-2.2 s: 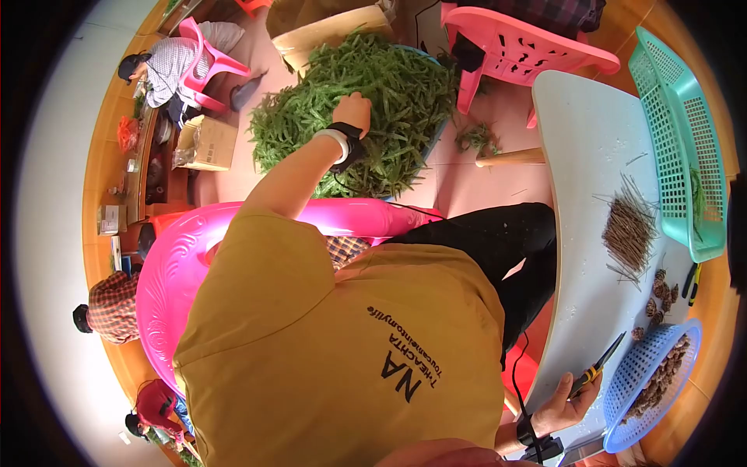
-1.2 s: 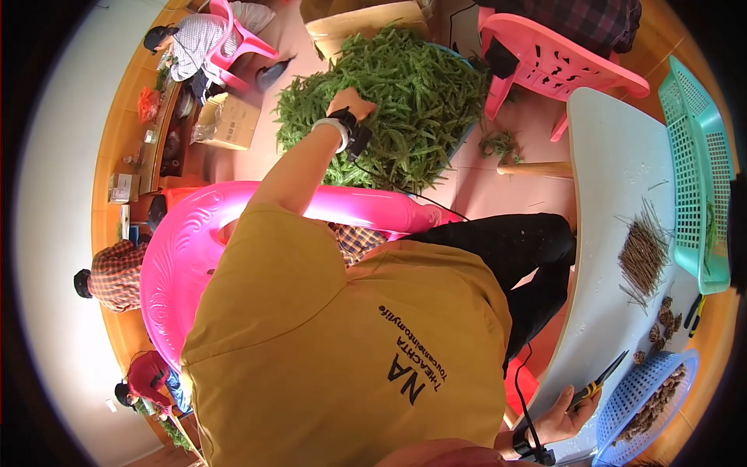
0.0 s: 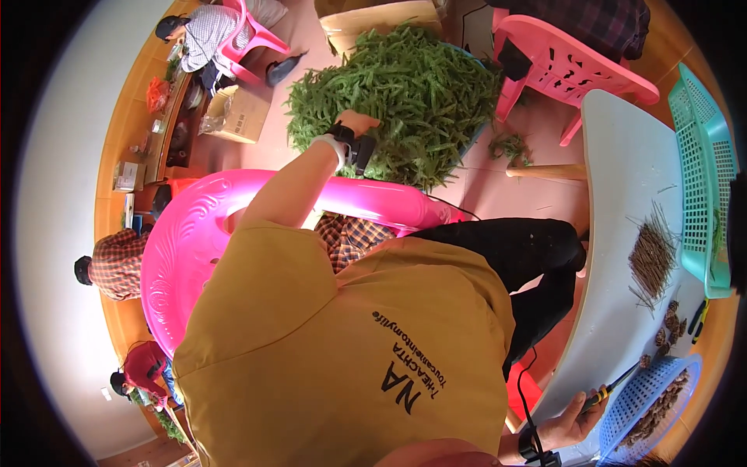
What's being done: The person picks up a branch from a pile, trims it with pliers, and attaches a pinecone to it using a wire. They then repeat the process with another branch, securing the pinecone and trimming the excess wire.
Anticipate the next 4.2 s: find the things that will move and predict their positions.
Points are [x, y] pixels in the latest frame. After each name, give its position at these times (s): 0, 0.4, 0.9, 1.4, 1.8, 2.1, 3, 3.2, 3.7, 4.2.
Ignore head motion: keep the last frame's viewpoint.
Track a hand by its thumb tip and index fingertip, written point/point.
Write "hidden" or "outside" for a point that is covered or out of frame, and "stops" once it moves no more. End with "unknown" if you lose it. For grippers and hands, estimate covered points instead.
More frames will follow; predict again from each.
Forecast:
green artificial pine branch: hidden hidden [505, 99] [660, 320] [634, 374] [623, 372] [615, 369] [620, 363] [626, 355] [626, 349]
yellow and black needle-nose pliers: [602, 393] [600, 394] [600, 400] [603, 428] [625, 425] [616, 425] [616, 414] [617, 409] [615, 404] [603, 404]
left hand: [370, 120]/[356, 123] [368, 107]/[363, 103] [497, 85]/[487, 56] [671, 325]/[692, 278] [647, 368]/[671, 332] [647, 369]/[671, 334] [616, 353]/[649, 343] [583, 372]/[604, 371] [586, 353]/[601, 362] [592, 344]/[602, 349]
right hand: [585, 395]/[600, 391] [584, 396]/[600, 389] [585, 400]/[600, 396] [579, 433]/[588, 423] outside/[621, 423] outside/[609, 424] [575, 465]/[608, 416] [574, 462]/[612, 409] [571, 463]/[598, 402] [563, 458]/[575, 406]

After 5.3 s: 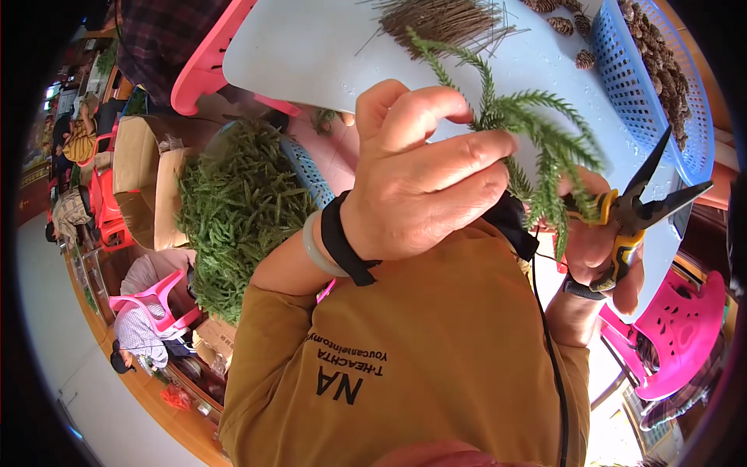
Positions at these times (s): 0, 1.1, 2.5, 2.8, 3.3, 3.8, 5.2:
green artificial pine branch: [525, 128] [510, 139] [503, 139] [506, 147] [493, 144] [471, 105] [482, 107]
yellow and black needle-nose pliers: [626, 215] [573, 186] stops
small brown pinecone with wire: [585, 58] [585, 58] [585, 58] [581, 61] [575, 64] [613, 134] [502, 158]
left hand: [480, 170]/[480, 174] [482, 173]/[511, 146] [472, 137]/[479, 124] [464, 148]/[479, 140] [446, 152]/[475, 132] [435, 114]/[451, 89] [475, 142]/[478, 105]
right hand: [631, 320]/[589, 240] [596, 294]/[553, 233] [583, 168]/[603, 141] [569, 78]/[585, 58] [577, 76]/[586, 68] [617, 164]/[628, 101] [515, 189]/[534, 134]

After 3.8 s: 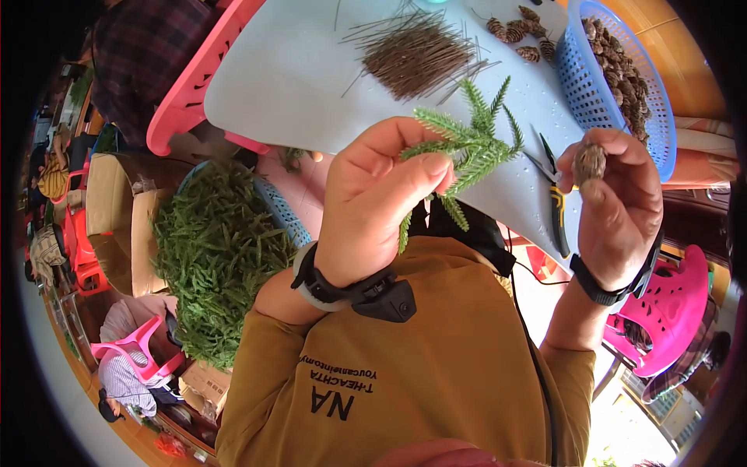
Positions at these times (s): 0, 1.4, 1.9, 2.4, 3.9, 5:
green artificial pine branch: [469, 149] [482, 153] [483, 157] [481, 144] [487, 138] [490, 166]
small brown pinecone with wire: [589, 163] [498, 197] [497, 194] [491, 183] [484, 205] [484, 206]
left hand: [439, 160]/[450, 134] [479, 185]/[477, 150] [486, 192]/[478, 159] [476, 188]/[469, 153] [462, 191]/[478, 191] [480, 194]/[474, 178]
right hand: [592, 185]/[599, 128] [506, 217]/[521, 169] [518, 210]/[525, 156] [514, 198]/[525, 152] [502, 220]/[504, 155] [504, 221]/[509, 154]

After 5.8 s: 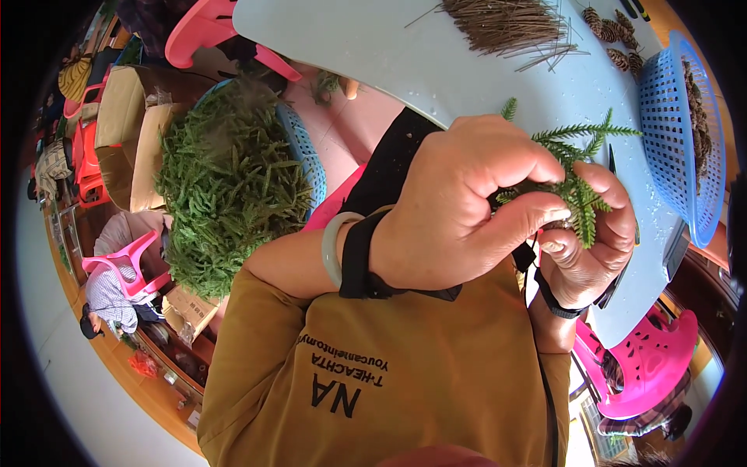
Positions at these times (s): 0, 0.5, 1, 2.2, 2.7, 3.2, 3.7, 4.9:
green artificial pine branch: [563, 166] [559, 162] [569, 163] [543, 129] [534, 105] [510, 73] [502, 65] [551, 181]
yellow and black needle-nose pliers: [616, 187] [616, 187] [616, 187] [616, 187] [616, 187] [607, 248] [567, 242] [601, 235]
small brown pinecone with wire: [556, 222] [554, 214] hidden hidden hidden hidden hidden [514, 171]
left hand: [543, 208]/[548, 191] [545, 194]/[540, 188] [541, 200]/[544, 198] [515, 166]/[525, 161] [512, 158]/[531, 159] [512, 168]/[524, 165] [502, 178]/[506, 161] [543, 214]/[562, 93]
right hand: [555, 245]/[588, 162] [529, 244]/[579, 167] [556, 238]/[590, 172] [545, 228]/[583, 195] [597, 242]/[621, 222] [584, 306]/[606, 261] [535, 320]/[565, 267] [574, 297]/[593, 245]

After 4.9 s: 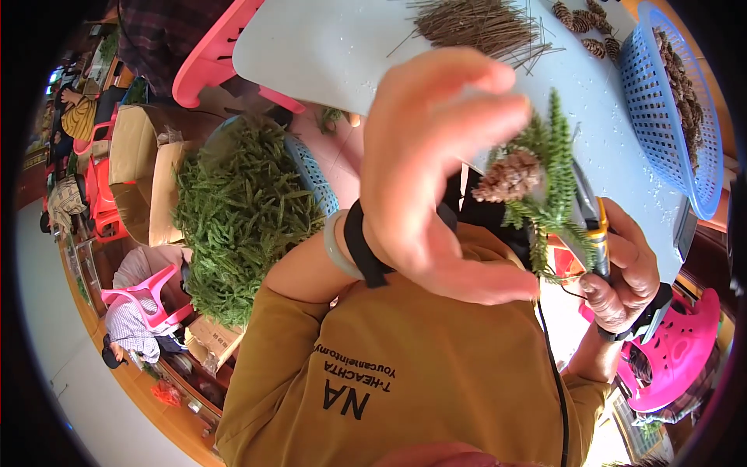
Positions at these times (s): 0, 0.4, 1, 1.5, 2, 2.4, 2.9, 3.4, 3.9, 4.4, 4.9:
green artificial pine branch: [545, 181] [551, 187] [507, 124] [528, 142] [523, 217] [478, 198] [481, 160] [471, 175] [466, 166] [466, 160] [464, 153]
yellow and black needle-nose pliers: [594, 224] [587, 218] [574, 222] [578, 218] [572, 229] [578, 236] [588, 224] [575, 226] [576, 225] [576, 223] [586, 229]
small brown pinecone with wire: [509, 176] [509, 172] [509, 163] [509, 153] [491, 144] [472, 137] hidden hidden hidden hidden hidden
left hand: [526, 210]/[523, 95] [544, 206]/[549, 170] [504, 172]/[531, 159] [530, 248]/[530, 235] [522, 206]/[564, 148] [498, 171]/[510, 106] [519, 132]/[516, 127] [512, 190]/[480, 105] [513, 148]/[483, 74] [518, 141]/[513, 153] [510, 154]/[516, 153]
right hand: [581, 292]/[594, 237] [575, 288]/[587, 237] [560, 282]/[579, 237] [566, 288]/[583, 241] [559, 305]/[578, 252] [562, 303]/[576, 255] [578, 300]/[590, 247] [588, 303]/[583, 249] unknown

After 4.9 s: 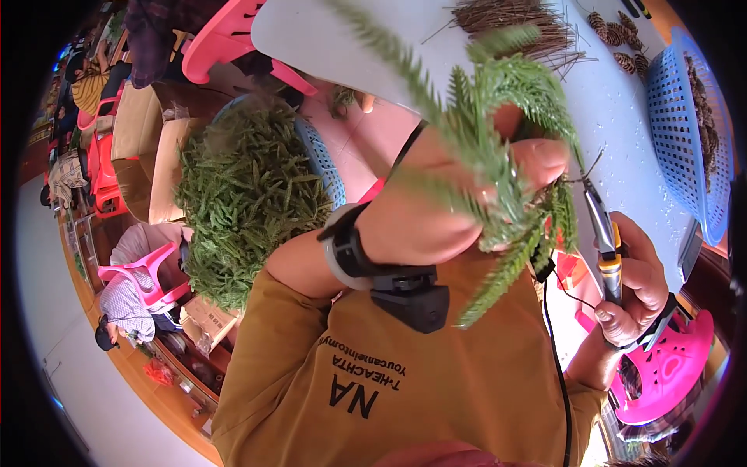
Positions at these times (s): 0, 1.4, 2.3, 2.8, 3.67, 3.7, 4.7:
green artificial pine branch: [502, 158] [534, 241] [476, 150] [514, 128] [542, 222] [545, 216] [587, 210]
yellow and black needle-nose pliers: [606, 243] [588, 272] [584, 245] [597, 239] [596, 246] [596, 245] [598, 238]
small brown pinecone with wire: hidden hidden hidden [512, 186] [500, 198] [505, 193] hidden
left hand: [551, 165]/[552, 163] [522, 185]/[548, 169] [522, 132]/[529, 131] [503, 124]/[532, 112] [518, 145]/[560, 141] [519, 141]/[557, 135] [539, 195]/[569, 143]
right hand: [591, 323]/[603, 267] [593, 362]/[592, 307] [571, 326]/[588, 276] [586, 319]/[599, 268] [586, 316]/[597, 271] [588, 315]/[598, 269] [590, 301]/[593, 257]

